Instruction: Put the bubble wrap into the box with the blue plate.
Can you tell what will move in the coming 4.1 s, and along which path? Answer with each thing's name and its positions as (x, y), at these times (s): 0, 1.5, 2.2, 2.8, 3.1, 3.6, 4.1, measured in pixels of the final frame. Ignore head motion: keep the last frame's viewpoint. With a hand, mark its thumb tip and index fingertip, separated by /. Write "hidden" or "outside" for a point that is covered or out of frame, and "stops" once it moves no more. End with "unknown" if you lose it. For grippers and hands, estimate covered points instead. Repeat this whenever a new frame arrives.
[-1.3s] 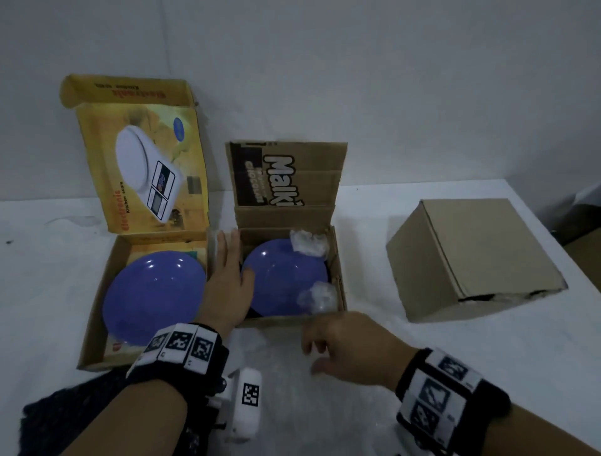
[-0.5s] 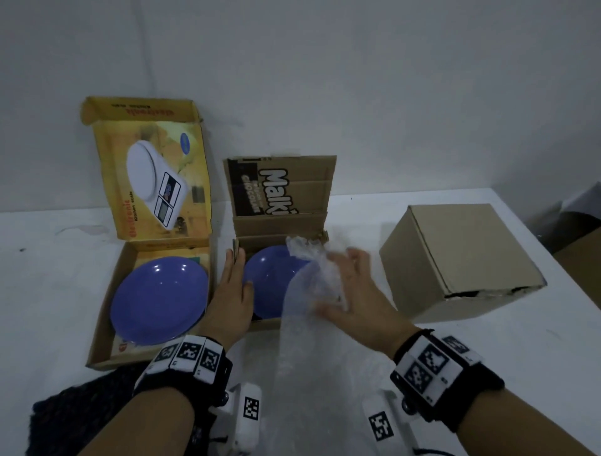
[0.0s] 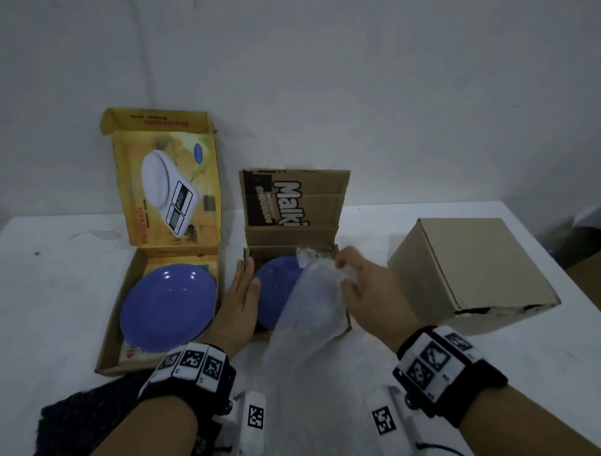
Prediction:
clear bubble wrap piece: (310, 310) (261, 300) (278, 303) (289, 308) (287, 325) (282, 315) (282, 315)
left hand: (258, 278)/(252, 256) (244, 264)/(247, 252) (267, 296)/(264, 257) (264, 309)/(281, 274) (265, 317)/(280, 316) (271, 310)/(273, 319) (276, 310)/(278, 306)
right hand: (344, 278)/(335, 268) (247, 308)/(251, 308) (322, 276)/(337, 248) (332, 285)/(339, 272) (330, 282)/(338, 271) (336, 285)/(342, 276) (335, 285)/(341, 277)

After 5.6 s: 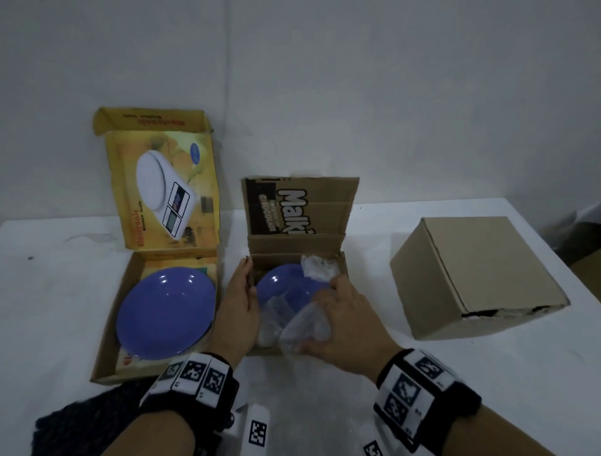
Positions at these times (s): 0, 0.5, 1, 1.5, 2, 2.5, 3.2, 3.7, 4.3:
flat brown Malki cardboard box: (300, 291) (297, 289) (296, 279) (292, 280) (292, 280) (293, 281) (293, 279) (293, 280) (299, 287)
clear bubble wrap piece: (306, 325) (308, 257) (271, 264) (267, 267) (262, 274) (270, 277) (262, 269) (264, 266) (279, 270)
left hand: (253, 287)/(251, 257) (257, 267)/(267, 244) (254, 281)/(257, 243) (254, 282)/(255, 244) (252, 282)/(252, 244) (250, 282)/(249, 246) (254, 282)/(254, 243) (254, 283)/(254, 243) (255, 281)/(244, 243)
right hand: (291, 354)/(310, 309) (335, 252)/(327, 239) (277, 276)/(278, 272) (271, 275)/(269, 268) (265, 291)/(255, 265) (283, 266)/(276, 263) (267, 272)/(270, 277) (267, 277)/(250, 269) (334, 264)/(317, 229)

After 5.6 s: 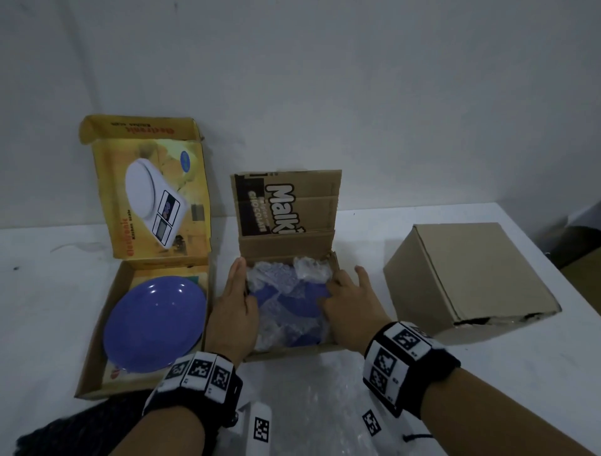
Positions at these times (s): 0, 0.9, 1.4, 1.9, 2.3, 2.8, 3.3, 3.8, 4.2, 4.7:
clear bubble wrap sheet: (315, 409) (313, 434) (287, 291) (292, 301) (289, 304) (293, 303) (291, 304) stops
left hand: (249, 292)/(243, 256) (247, 293)/(240, 259) (229, 268)/(257, 277) (248, 296)/(235, 256) (249, 300)/(257, 265) (243, 305)/(250, 266) (249, 307)/(251, 266) (250, 298)/(249, 258) (249, 292)/(239, 260) (248, 290)/(240, 259)
right hand: (327, 323)/(323, 304) (330, 401)/(332, 402) (314, 262)/(298, 243) (266, 315)/(268, 283) (289, 298)/(296, 264) (303, 285)/(306, 274) (318, 302)/(311, 291) (306, 299)/(310, 272) (273, 327)/(300, 267) (246, 310)/(274, 281)

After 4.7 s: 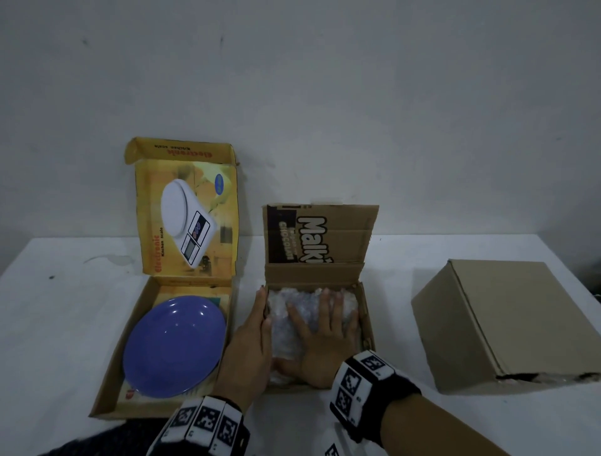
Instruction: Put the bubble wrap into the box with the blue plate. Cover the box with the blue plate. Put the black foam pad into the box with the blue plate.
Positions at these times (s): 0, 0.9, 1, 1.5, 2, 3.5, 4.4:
left hand: (271, 317)/(265, 284) (274, 315)/(266, 283) (274, 309)/(273, 286) (293, 326)/(263, 285) (295, 329)/(297, 295) (301, 341)/(299, 301) (122, 372)/(129, 324)
right hand: (269, 339)/(297, 307) (358, 267)/(367, 235) (366, 272)/(360, 262) (379, 339)/(356, 320) (342, 405)/(338, 404) (314, 422)/(316, 338) (209, 443)/(213, 435)

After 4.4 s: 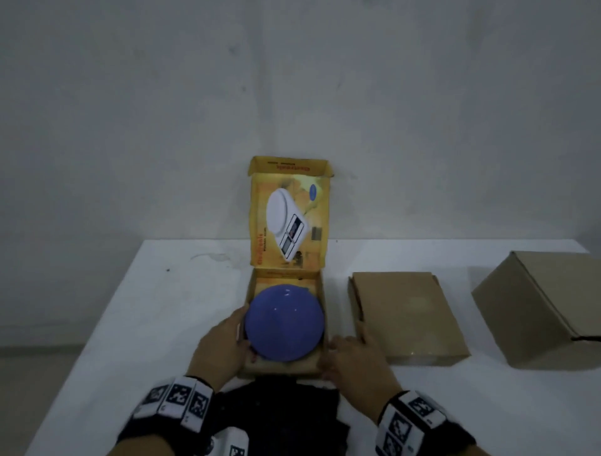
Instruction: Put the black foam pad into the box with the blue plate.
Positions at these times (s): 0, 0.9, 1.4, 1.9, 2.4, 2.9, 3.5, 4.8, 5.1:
black foam pad: (282, 414) (305, 364) (317, 316) (300, 369) (303, 361) (306, 355) stops
black foam pad: hidden (284, 442) (284, 442) (284, 442) (284, 442) (277, 443) (295, 388) (280, 370) (278, 372)
left hand: (250, 340)/(250, 303) (250, 340)/(246, 308) (260, 320)/(253, 294) (256, 323)/(252, 295) (254, 325)/(251, 295) (258, 333)/(249, 299) stops
right hand: (329, 398)/(334, 390) (331, 337)/(319, 341) (308, 326)/(317, 306) (311, 364)/(294, 363) (309, 362)/(311, 368) outside/(259, 437) (313, 364)/(309, 359) (285, 360)/(277, 364) (285, 362)/(280, 360)

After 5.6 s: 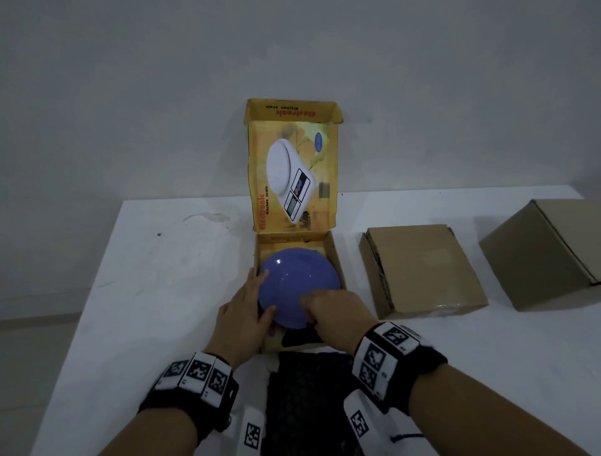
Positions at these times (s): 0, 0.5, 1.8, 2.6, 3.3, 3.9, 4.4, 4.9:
black foam pad: (308, 402) (314, 410) (273, 325) (271, 333) stops
left hand: (277, 303)/(267, 267) (271, 297)/(257, 259) (261, 290)/(259, 261) (268, 297)/(259, 259) (263, 304)/(257, 261) (281, 314)/(260, 260) (281, 307)/(264, 260) (282, 303)/(264, 259)
right hand: (315, 313)/(307, 312) (306, 417)/(299, 400) (275, 326)/(277, 297) (273, 326)/(271, 317) (305, 321)/(298, 316) (340, 320)/(333, 315) (330, 393)/(330, 387) (325, 360)/(321, 356)

